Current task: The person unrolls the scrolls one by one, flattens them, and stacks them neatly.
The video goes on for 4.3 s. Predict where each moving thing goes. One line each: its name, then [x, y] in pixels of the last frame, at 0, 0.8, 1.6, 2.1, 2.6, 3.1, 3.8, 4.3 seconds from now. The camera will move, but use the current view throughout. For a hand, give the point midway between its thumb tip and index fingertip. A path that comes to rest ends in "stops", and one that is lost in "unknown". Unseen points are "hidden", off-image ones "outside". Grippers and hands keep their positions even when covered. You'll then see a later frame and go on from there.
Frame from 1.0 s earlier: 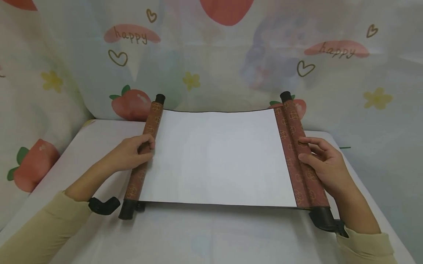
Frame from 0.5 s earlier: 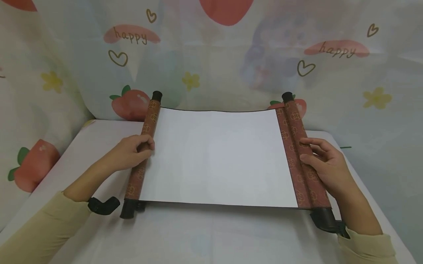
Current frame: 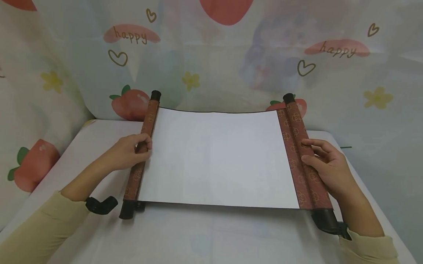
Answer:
red-brown patterned scroll with white paper: [219, 157] [218, 158] [217, 160] [217, 161] [212, 162] [213, 163] [209, 159] [208, 160]
left hand: [158, 153] [155, 151] [153, 153] [145, 150] [141, 149] [146, 149] stops
right hand: [307, 148] [307, 150] [309, 151] [310, 152] [305, 155] [299, 158] [290, 156] [286, 159]

